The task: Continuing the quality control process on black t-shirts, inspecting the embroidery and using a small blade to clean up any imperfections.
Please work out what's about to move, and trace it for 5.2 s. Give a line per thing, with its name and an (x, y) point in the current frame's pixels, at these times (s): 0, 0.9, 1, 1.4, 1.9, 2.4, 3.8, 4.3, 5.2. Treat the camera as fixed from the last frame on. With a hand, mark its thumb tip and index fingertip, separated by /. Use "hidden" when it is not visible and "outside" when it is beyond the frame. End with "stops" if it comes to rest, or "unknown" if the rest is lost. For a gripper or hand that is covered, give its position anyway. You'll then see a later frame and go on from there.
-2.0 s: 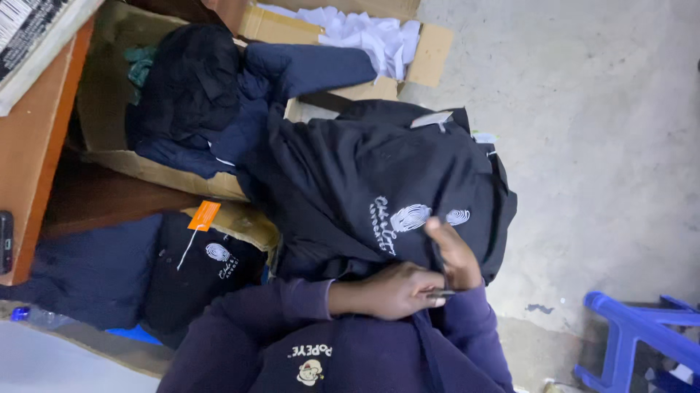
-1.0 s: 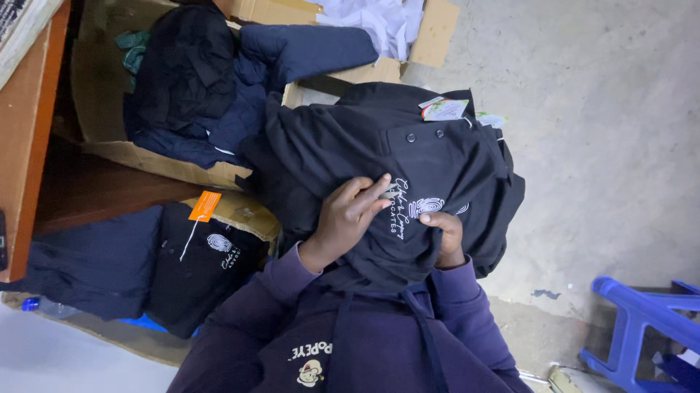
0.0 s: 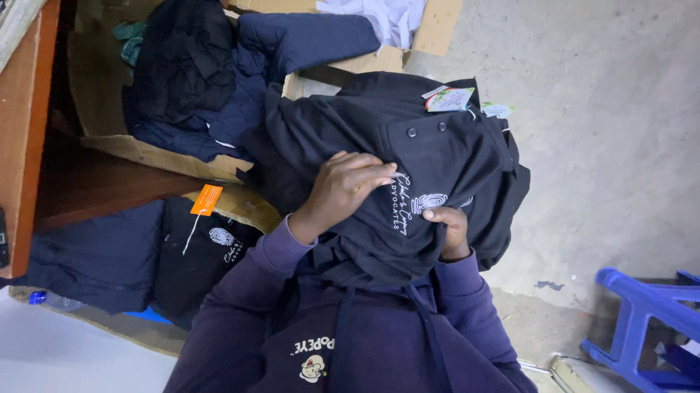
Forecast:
pink-handled thread snips: (385, 176) (385, 184) (385, 185) (385, 185) (387, 185) (390, 185) (384, 188) (383, 186) (393, 195)
left hand: (392, 187)/(400, 176) (389, 198)/(394, 179) (389, 198)/(394, 179) (390, 196)/(395, 179) (393, 197)/(398, 179) (396, 196)/(399, 181) (389, 199)/(391, 183) (385, 196)/(387, 181) (396, 208)/(396, 189)

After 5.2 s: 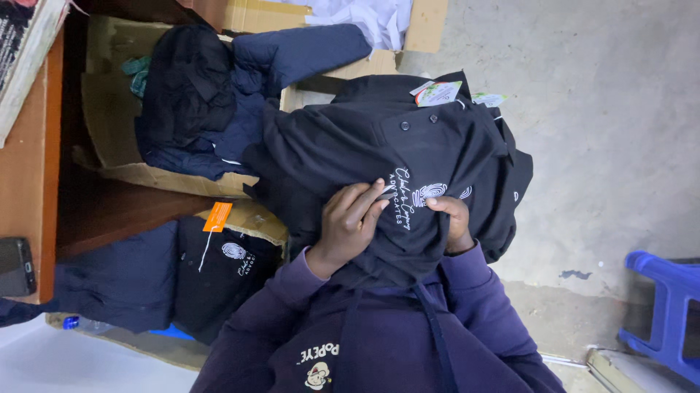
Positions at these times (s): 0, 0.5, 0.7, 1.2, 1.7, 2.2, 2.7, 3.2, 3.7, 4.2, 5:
pink-handled thread snips: (383, 194) (382, 194) (381, 193) (383, 192) (382, 199) (381, 199) (382, 199) (383, 206) stops
left hand: (387, 207)/(386, 188) (386, 204)/(385, 188) (385, 202)/(384, 187) (385, 202)/(385, 187) (388, 211)/(386, 194) (383, 208)/(385, 194) (384, 209)/(385, 196) (386, 216)/(386, 200) stops
right hand: (430, 216)/(415, 196) (430, 214)/(416, 193) (430, 213)/(417, 192) (431, 213)/(420, 193) (430, 213)/(419, 191) (428, 212)/(418, 189) (438, 206)/(430, 183) (439, 205)/(430, 185) (433, 204)/(424, 191) (433, 203)/(420, 189) (439, 202)/(431, 183)

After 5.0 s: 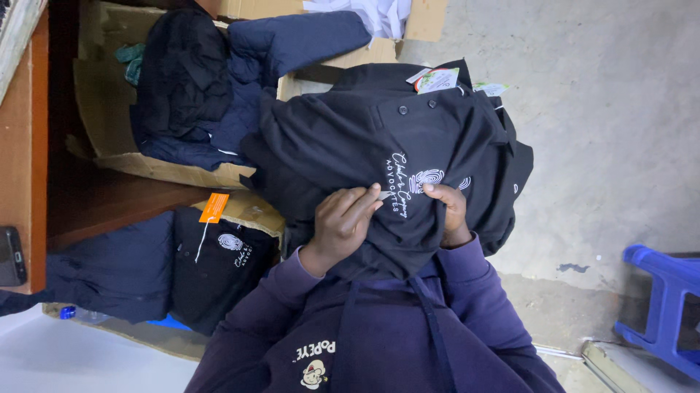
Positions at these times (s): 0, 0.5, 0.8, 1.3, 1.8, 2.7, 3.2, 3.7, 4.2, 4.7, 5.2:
pink-handled thread snips: (380, 196) (383, 193) (382, 193) (384, 206) (388, 201) (386, 206) (387, 206) (389, 206) (388, 201) (387, 198) (387, 210)
left hand: (382, 206)/(383, 193) (383, 203)/(386, 189) (383, 203)/(386, 190) (389, 217)/(386, 200) (388, 210)/(389, 197) (391, 217)/(388, 198) (391, 217)/(390, 200) (391, 216)/(392, 201) (389, 212)/(390, 197) (388, 211)/(389, 197) (392, 221)/(388, 204)

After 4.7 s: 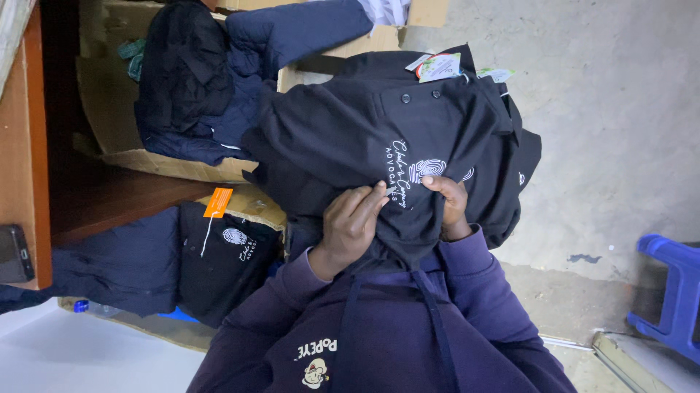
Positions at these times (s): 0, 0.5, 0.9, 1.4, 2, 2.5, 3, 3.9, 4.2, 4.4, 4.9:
pink-handled thread snips: (386, 192) (385, 205) (387, 204) (384, 204) (384, 198) (384, 196) (383, 184) (386, 180) (386, 180) (384, 181) (389, 176)
left hand: (387, 205)/(388, 191) (391, 216)/(387, 198) (391, 215)/(389, 198) (390, 216)/(388, 199) (387, 210)/(386, 196) (387, 208)/(387, 193) (388, 195)/(386, 178) (387, 192)/(388, 179) stops

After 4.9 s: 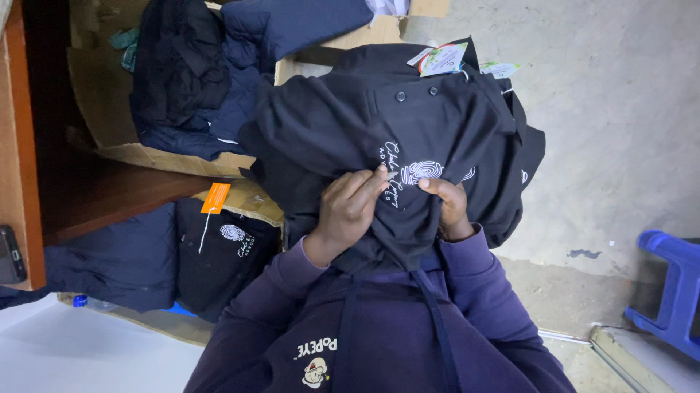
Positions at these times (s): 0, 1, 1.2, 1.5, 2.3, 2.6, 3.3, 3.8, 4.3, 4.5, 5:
pink-handled thread snips: (387, 177) (377, 172) (384, 174) (383, 177) (385, 173) (349, 240) (276, 123) (141, 138) (29, 168) outside outside
left hand: (388, 189)/(390, 177) (383, 186)/(380, 166) (388, 190)/(385, 170) (389, 191)/(386, 172) (388, 188)/(389, 173) (365, 271)/(390, 247) (286, 126)/(292, 128) (145, 150)/(111, 134) outside outside outside
right hand: (431, 190)/(431, 169) (435, 189)/(433, 170) (435, 187)/(433, 166) (434, 188)/(430, 167) (443, 185)/(434, 166) (424, 202)/(425, 184) (429, 197)/(429, 186) (435, 187)/(437, 178) (431, 181)/(433, 169) (435, 177)/(437, 158) (420, 198)/(423, 186)

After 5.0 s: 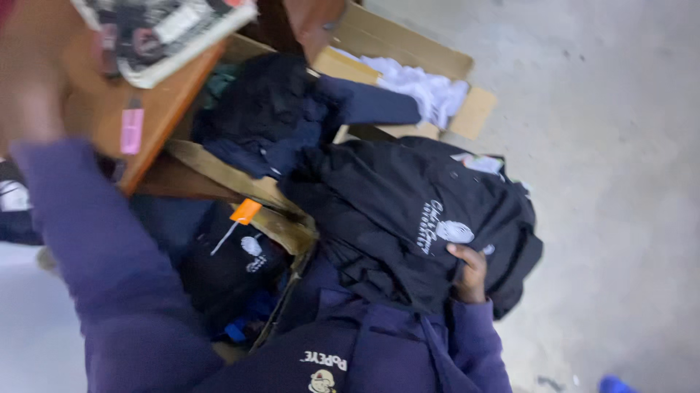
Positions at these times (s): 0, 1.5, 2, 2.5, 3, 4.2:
purple lighter: hidden (429, 211) (429, 220) (434, 238) (421, 220) (431, 230)
left hand: (70, 64)/(55, 76) (424, 214)/(411, 236) (427, 226)/(410, 244) (431, 245)/(413, 257) (419, 230)/(429, 235) (427, 237)/(409, 252)
right hand: (446, 261)/(450, 252) (461, 273)/(457, 248) (455, 271)/(452, 245) (455, 273)/(449, 247) (457, 267)/(448, 238) (457, 275)/(446, 248)

